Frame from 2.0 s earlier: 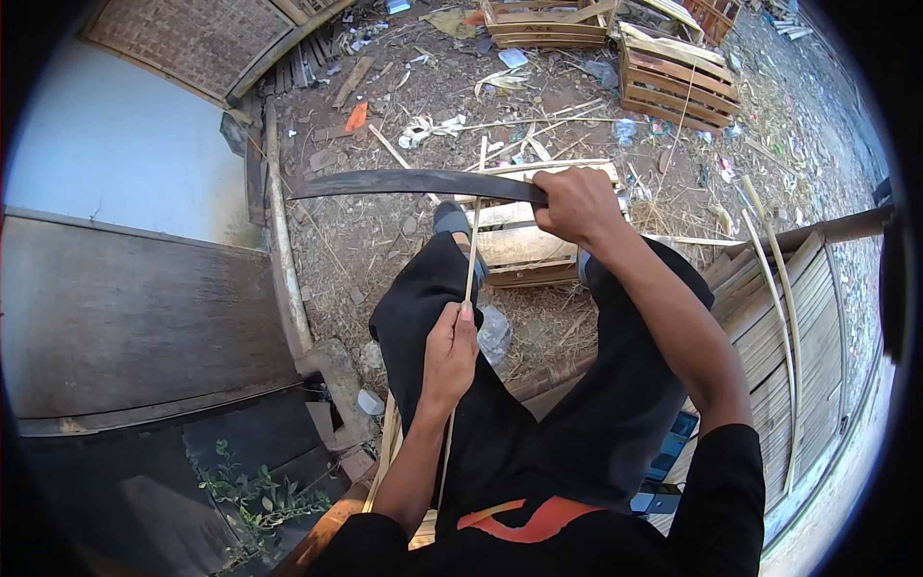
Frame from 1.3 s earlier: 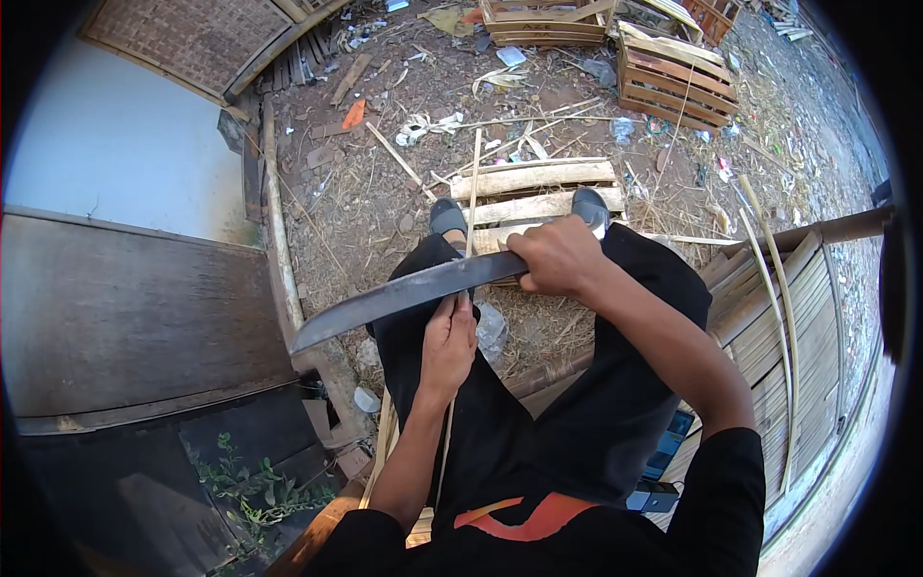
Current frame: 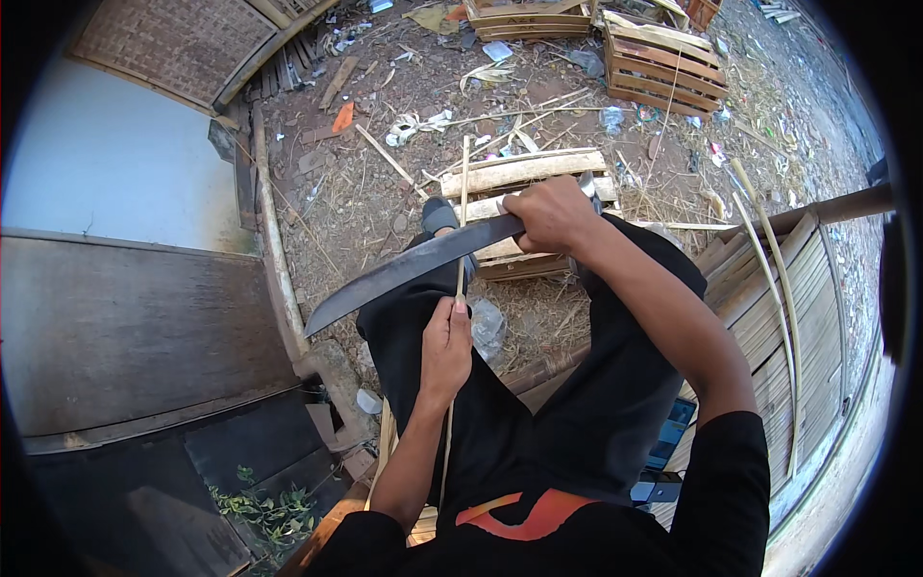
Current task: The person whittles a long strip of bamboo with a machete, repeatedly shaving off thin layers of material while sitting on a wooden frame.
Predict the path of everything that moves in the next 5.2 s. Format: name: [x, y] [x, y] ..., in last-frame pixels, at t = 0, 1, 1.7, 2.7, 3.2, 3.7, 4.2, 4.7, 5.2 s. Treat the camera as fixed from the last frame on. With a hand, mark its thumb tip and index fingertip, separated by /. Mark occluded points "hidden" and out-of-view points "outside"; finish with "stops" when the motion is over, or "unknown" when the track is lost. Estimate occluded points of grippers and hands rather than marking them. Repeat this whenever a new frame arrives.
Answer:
machete: [450, 247] [439, 253] [452, 274] [478, 144] [449, 195] [454, 223] [448, 264] [443, 256] [449, 247]
right hand: [526, 228]/[519, 213] [507, 255]/[511, 240] [525, 270]/[523, 251] [549, 178]/[553, 176] [516, 221]/[525, 217] [530, 239]/[532, 229] [521, 258]/[520, 239] [519, 262]/[523, 248] [521, 260]/[528, 248]

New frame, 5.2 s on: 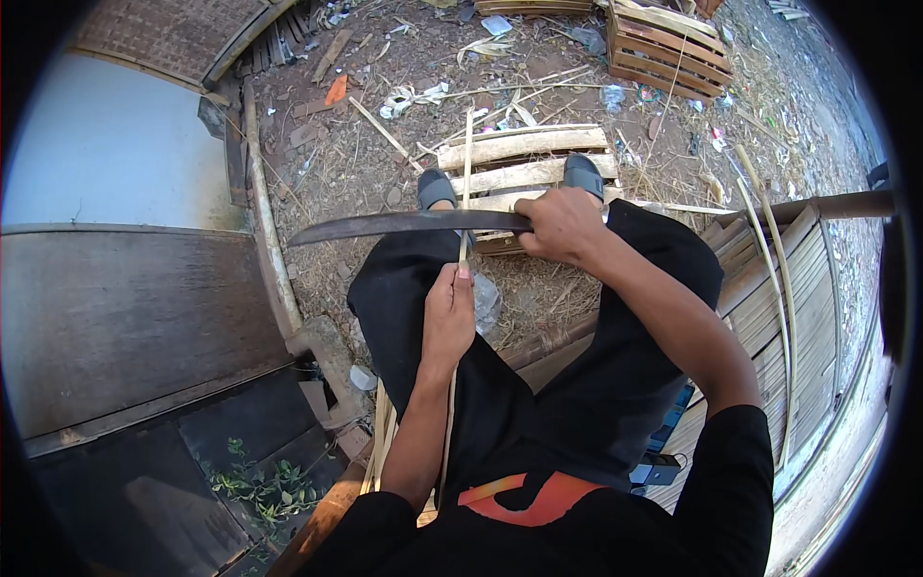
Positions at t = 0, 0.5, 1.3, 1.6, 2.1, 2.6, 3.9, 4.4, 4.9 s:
machete: [450, 219] [469, 175] [536, 57] [412, 128] [419, 210] [443, 147] [416, 243] [438, 144] [509, 76]
long thin bamboo strip: [463, 274] [465, 277] [458, 274] [427, 274] [419, 290] [426, 302] [433, 275] [431, 291] [432, 289]
left hand: [464, 267]/[474, 283] [465, 270]/[472, 285] [459, 268]/[471, 287] [427, 269]/[444, 286] [421, 285]/[434, 302] [428, 298]/[439, 316] [437, 269]/[447, 288] [434, 281]/[448, 300] [435, 285]/[450, 304]
right hand: [525, 234]/[532, 222] [545, 199]/[546, 191] [539, 106]/[550, 135] [498, 174]/[506, 166] [500, 203]/[502, 182] [510, 164]/[519, 152] [492, 225]/[490, 203] [510, 174]/[518, 164] [540, 118]/[554, 125]

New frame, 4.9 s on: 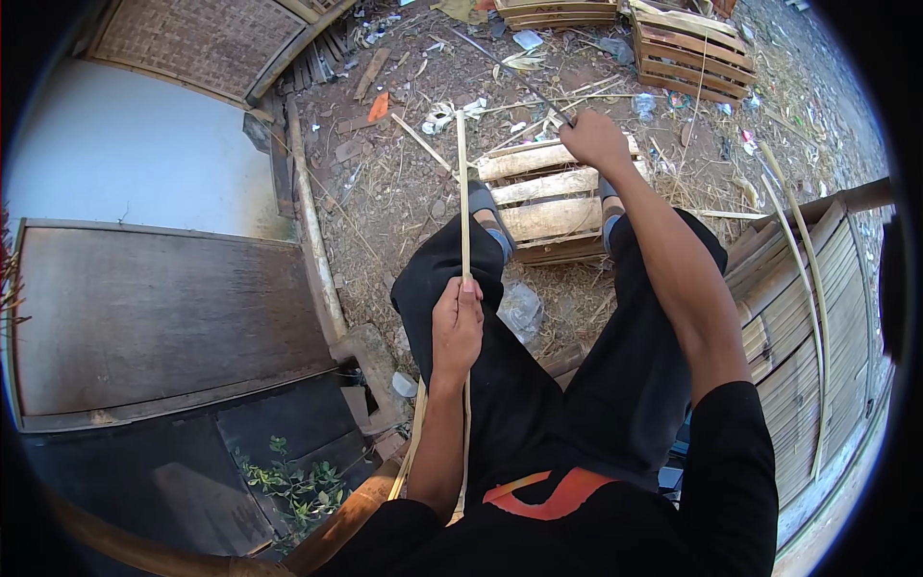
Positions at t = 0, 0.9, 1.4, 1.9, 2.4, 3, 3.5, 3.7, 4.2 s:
machete: [531, 89] [561, 126] [578, 81] [545, 81] [520, 78] [507, 75] [462, 76] [379, 221] [400, 204]
long thin bamboo strip: [467, 284] [507, 316] [528, 299] [512, 294] [502, 291] [499, 310] [457, 302] [423, 273] [400, 304]
left hand: [470, 280]/[484, 298] [494, 387]/[493, 363] [364, 304]/[362, 260] outside outside [474, 373]/[449, 335] [456, 341]/[476, 345] [426, 320]/[446, 334] [405, 345]/[427, 362]
right hand: [562, 126]/[577, 132] [523, 125]/[536, 144] [549, 112]/[563, 124] [522, 118]/[535, 127] [504, 122]/[515, 129] [493, 123]/[505, 129] [485, 117]/[500, 158] [446, 243]/[471, 228] [449, 222]/[476, 193]

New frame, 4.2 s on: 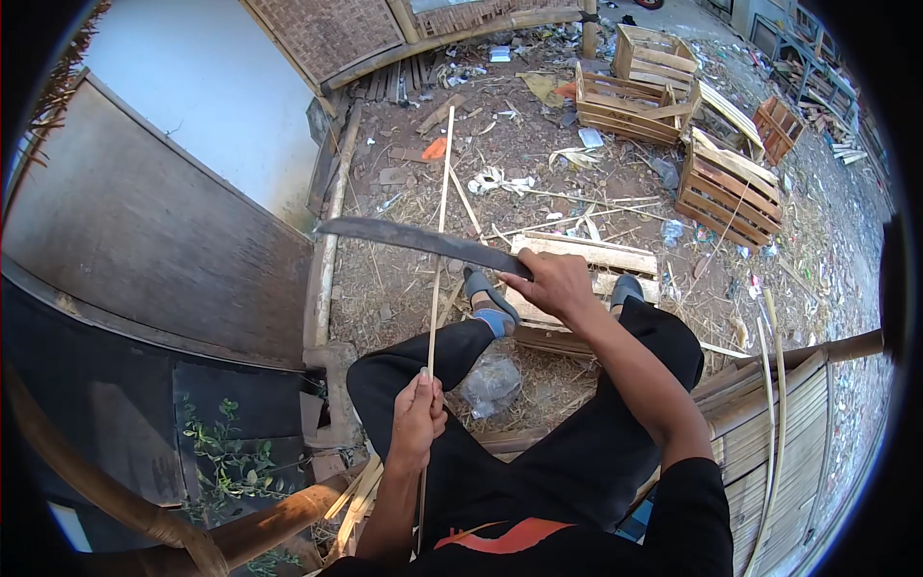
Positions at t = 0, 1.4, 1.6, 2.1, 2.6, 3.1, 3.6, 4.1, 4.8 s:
machete: [461, 250] [680, 201] [708, 197] [656, 169] [630, 172] [618, 180] [663, 165] [537, 208] [532, 216]
long thin bamboo strip: [433, 335] [483, 169] [487, 141] [584, 126] [611, 127] [595, 176] [561, 116] [575, 199] [522, 245]
left hand: [423, 372]/[437, 394] [559, 164]/[550, 162] [557, 152]/[554, 147] [589, 140]/[586, 141] [602, 149]/[599, 120] [595, 183]/[586, 202] [563, 114]/[569, 131] [548, 262]/[549, 272] [503, 311]/[509, 330]
right hand: [499, 281]/[526, 265] [657, 203]/[644, 225] [667, 201]/[662, 202] [623, 194]/[613, 202] [590, 200]/[597, 211] [589, 203]/[590, 210] [625, 187]/[628, 196] [595, 246]/[602, 235] [585, 265]/[590, 255]

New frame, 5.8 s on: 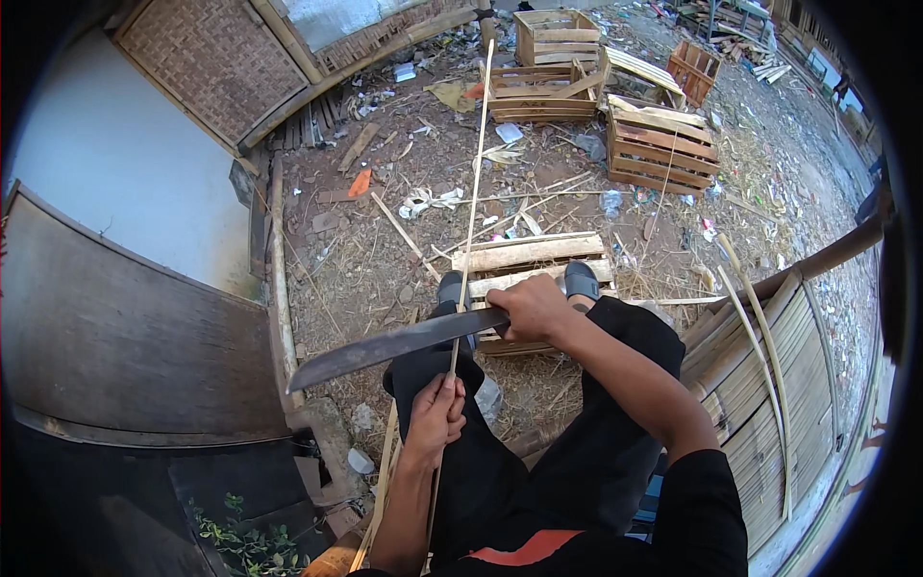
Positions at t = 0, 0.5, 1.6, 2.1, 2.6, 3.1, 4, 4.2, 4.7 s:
machete: [440, 329] [438, 330] [535, 169] [462, 192] [431, 342] [440, 289] [431, 343] [442, 295] [532, 167]
long thin bamboo strip: [463, 296] [462, 302] [490, 309] [474, 313] [459, 320] [451, 332] [457, 339] [446, 354] [475, 339]
left hand: [449, 374]/[462, 391] [449, 378]/[462, 396] [465, 396]/[472, 407] [468, 323]/[479, 343] [455, 349]/[464, 356] [451, 357]/[461, 367] [453, 387]/[461, 401] [445, 398]/[453, 409] [459, 412]/[460, 419]
right hand: [509, 319]/[504, 299] [507, 315]/[503, 297] [508, 210]/[507, 228] [487, 259]/[501, 281] [471, 354]/[507, 323] [486, 306]/[516, 287] [471, 353]/[502, 326] [481, 307]/[515, 290] [502, 190]/[499, 213]

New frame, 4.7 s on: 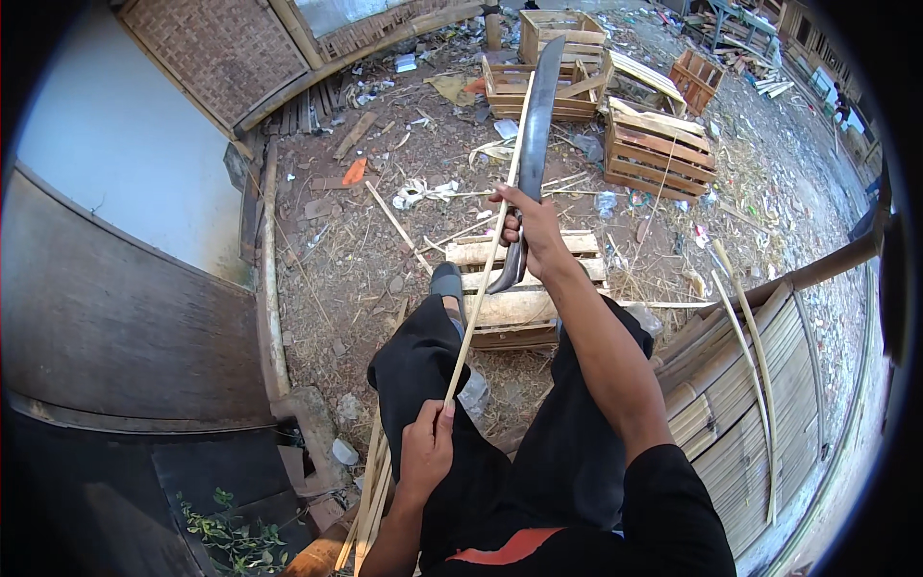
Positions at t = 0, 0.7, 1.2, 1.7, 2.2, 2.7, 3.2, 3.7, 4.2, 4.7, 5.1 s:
machete: [532, 162] [478, 201] [532, 169] [415, 336] [445, 231] [437, 259] [427, 315] [451, 262] [468, 179] [418, 294] [426, 314]
long thin bamboo strip: [469, 332] [448, 318] [461, 330] [440, 309] [451, 339] [446, 347] [445, 353] [425, 349] [421, 325] [434, 324] [433, 332]
left hand: [450, 406]/[450, 413] [447, 322]/[458, 335] [462, 331]/[470, 343] [440, 310]/[448, 323] [445, 340]/[457, 359] [443, 349]/[455, 368] [443, 363]/[452, 383] [425, 354]/[439, 371] [426, 329]/[430, 312] [435, 334]/[436, 324] [435, 330]/[431, 321]
right hand: [501, 183]/[496, 206] [478, 236]/[470, 273] [544, 220]/[513, 263] [465, 346]/[496, 314] [482, 274]/[518, 267] [476, 286]/[510, 278] [475, 312]/[503, 292] [482, 268]/[512, 275] [500, 239]/[517, 264] [457, 312]/[496, 291] [462, 326]/[495, 299]

